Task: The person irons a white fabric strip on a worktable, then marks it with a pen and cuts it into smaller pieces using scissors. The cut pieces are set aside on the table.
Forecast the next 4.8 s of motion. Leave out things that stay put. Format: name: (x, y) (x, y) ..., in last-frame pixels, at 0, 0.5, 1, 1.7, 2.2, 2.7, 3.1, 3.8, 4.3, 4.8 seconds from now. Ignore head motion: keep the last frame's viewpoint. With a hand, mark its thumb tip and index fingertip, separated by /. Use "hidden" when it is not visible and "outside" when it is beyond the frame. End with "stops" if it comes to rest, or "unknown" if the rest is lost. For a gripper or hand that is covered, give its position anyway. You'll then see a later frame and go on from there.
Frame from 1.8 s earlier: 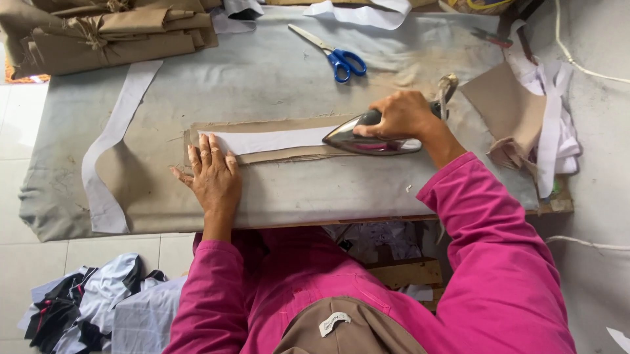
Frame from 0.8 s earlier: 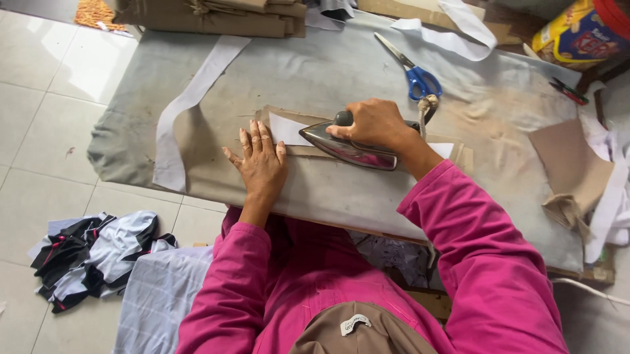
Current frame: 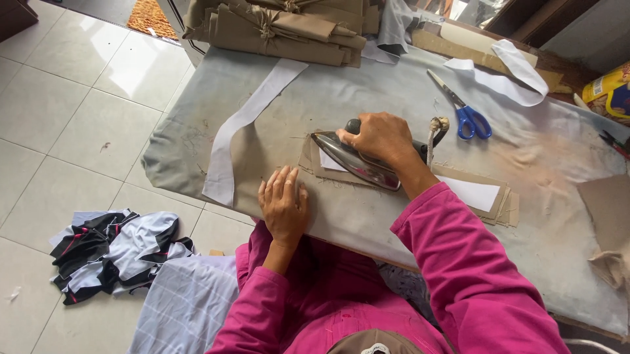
clothes iron: (360, 159) (350, 163) (347, 176) (369, 188) (348, 163) (349, 165) (355, 179) (382, 185) (421, 187) (434, 184)
left hand: (301, 185)/(296, 169) (292, 187)/(291, 171) (286, 190)/(285, 172) (283, 191)/(281, 173) (283, 191)/(284, 173) (283, 192)/(284, 172) (283, 194)/(285, 173) (293, 191)/(289, 174) (297, 188)/(292, 173) (323, 184)/(320, 164)
right hand: (339, 133)/(362, 133) (329, 138)/(354, 138) (327, 158)/(349, 154) (344, 167)/(368, 161) (325, 136)/(355, 132) (326, 139)/(352, 134) (333, 164)/(354, 154) (361, 159)/(389, 157) (406, 168)/(428, 163) (419, 169)/(440, 164)

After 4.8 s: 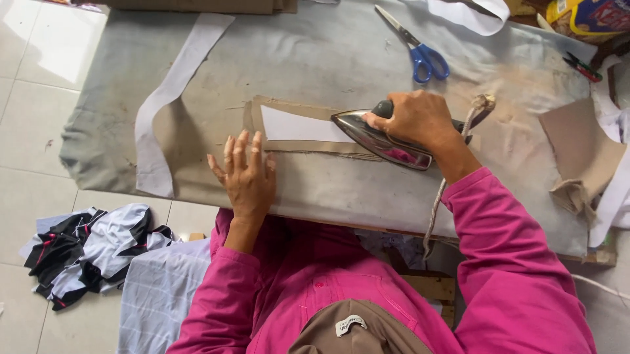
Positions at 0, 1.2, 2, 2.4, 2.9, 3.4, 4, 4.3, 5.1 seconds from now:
clothes iron: (386, 138) (452, 144) (457, 144) (457, 140) (489, 143) (458, 130) (433, 145) (428, 146) (428, 146)
left hand: (269, 156)/(259, 134) (300, 159)/(270, 131) (293, 155)/(259, 133) (291, 156)/(265, 132) (287, 158)/(262, 135) (270, 156)/(251, 135) stops
right hand: (368, 125)/(391, 114) (448, 107)/(465, 118) (450, 110)/(469, 118) (451, 103)/(472, 114) (493, 103)/(511, 115) (446, 102)/(457, 107) (415, 103)/(421, 112) (427, 82)/(423, 113) (421, 86)/(422, 115)

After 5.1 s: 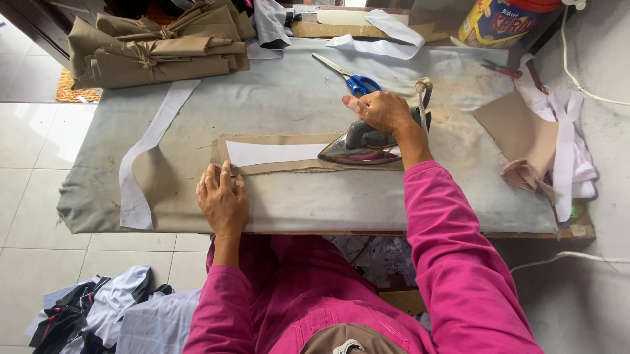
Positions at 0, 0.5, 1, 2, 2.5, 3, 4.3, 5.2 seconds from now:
clothes iron: (368, 145) (367, 144) (369, 145) (365, 147) (330, 156) (319, 160) (248, 163) (255, 173)
left hand: (238, 179)/(226, 163) (238, 179)/(227, 163) (239, 179)/(227, 163) (239, 180)/(226, 164) (233, 180)/(223, 164) (227, 182)/(216, 166) (199, 188)/(189, 174) (198, 190)/(190, 177)
right hand: (346, 96)/(359, 121) (346, 101)/(360, 119) (349, 108)/(368, 121) (340, 140)/(357, 126) (301, 150)/(319, 134) (291, 148)/(311, 137) (212, 146)/(242, 139) (221, 159)/(249, 146)

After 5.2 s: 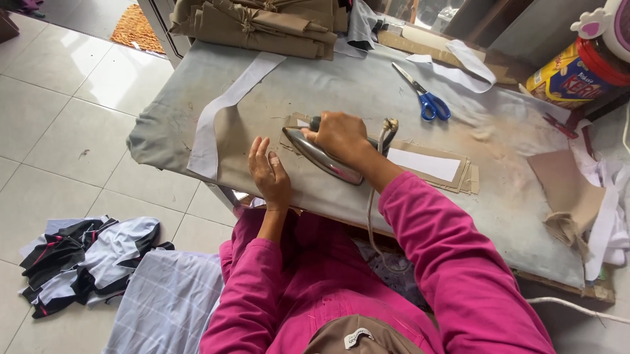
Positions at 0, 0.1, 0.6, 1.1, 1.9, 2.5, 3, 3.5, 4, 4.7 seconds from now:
clothes iron: (326, 153) (332, 159) (332, 141) (369, 153) (471, 176) (476, 166) (490, 144) (546, 97) (526, 112) (526, 112)
curved white fabric strip: (216, 106) (216, 106) (216, 106) (216, 106) (216, 106) (216, 106) (216, 106) (216, 106) (230, 91) (471, 243)
left hand: (271, 154)/(268, 139) (271, 153)/(268, 139) (278, 151)/(277, 137) (305, 155)/(301, 142) (305, 155)/(298, 136) (306, 155)/(290, 137) (305, 155)/(281, 138) (298, 150)/(281, 134) (190, 135)/(189, 127) (415, 289)/(423, 263)
right hand: (302, 131)/(326, 127) (307, 139)/(332, 132) (311, 113)/(333, 109) (351, 127)/(375, 125) (471, 140)/(490, 152) (476, 129)/(495, 143) (493, 110)/(516, 124) (591, 95)/(577, 96) (562, 130)/(571, 133) (495, 219)/(486, 195)

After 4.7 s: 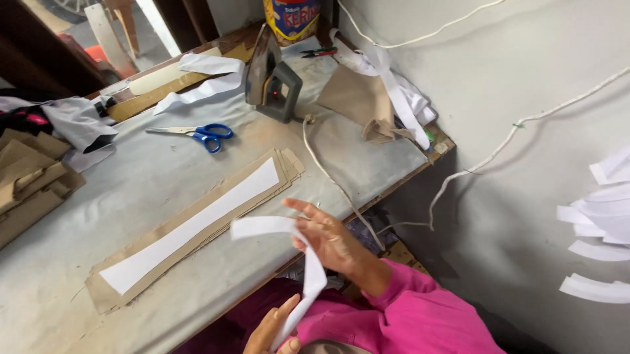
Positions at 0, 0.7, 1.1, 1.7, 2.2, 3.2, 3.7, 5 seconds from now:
tan collar pieces with white interfacing: (195, 227) (195, 227) (195, 227) (195, 227) (195, 227) (86, 279) outside (1, 149)
curved white fabric strip: (307, 251) (515, 51) (395, 39) (408, 93) stops
white fabric strip: (207, 87) (207, 87) (207, 87) (207, 87) (207, 87) (207, 87) (207, 87) (133, 215)
left hand: (301, 337)/(296, 297) (286, 316)/(283, 291) unknown
right hand: (297, 225)/(283, 203) (465, 80)/(486, 59) (389, 66)/(378, 46) (369, 98)/(368, 92) (298, 192)/(284, 198) (186, 200)/(196, 201) (49, 158)/(60, 160) (123, 268)/(117, 266)

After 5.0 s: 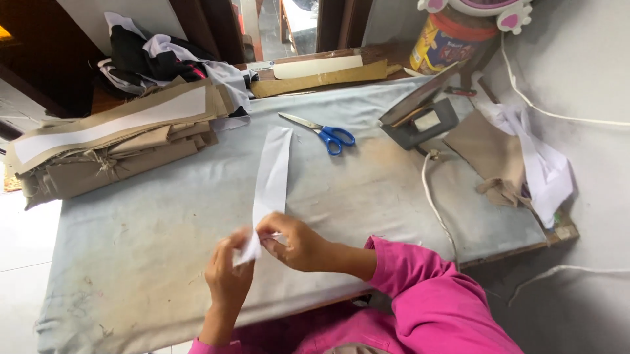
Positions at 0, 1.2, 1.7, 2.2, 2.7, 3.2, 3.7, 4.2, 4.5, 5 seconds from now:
white fabric strip: (270, 192) (278, 224) (289, 221) (287, 227) stops
purple pen: hidden hidden hidden hidden hidden (549, 225) (308, 66) (296, 56) (295, 43) (301, 55)
left hand: (248, 242)/(242, 238) (204, 239)/(199, 245) (219, 240)/(182, 236) (217, 240)/(184, 235) (218, 243)/(185, 236) (216, 267)/(183, 247) (200, 264)/(185, 251) (206, 274)/(189, 261) stops
right hand: (263, 240)/(258, 237) (382, 197)/(383, 192) (387, 204)/(383, 197) (527, 188)/(525, 188) (556, 191)/(565, 178) (535, 206)/(529, 205) (310, 72)/(310, 72) (300, 67)/(294, 56) (306, 55)/(303, 57) (304, 62)/(305, 63)

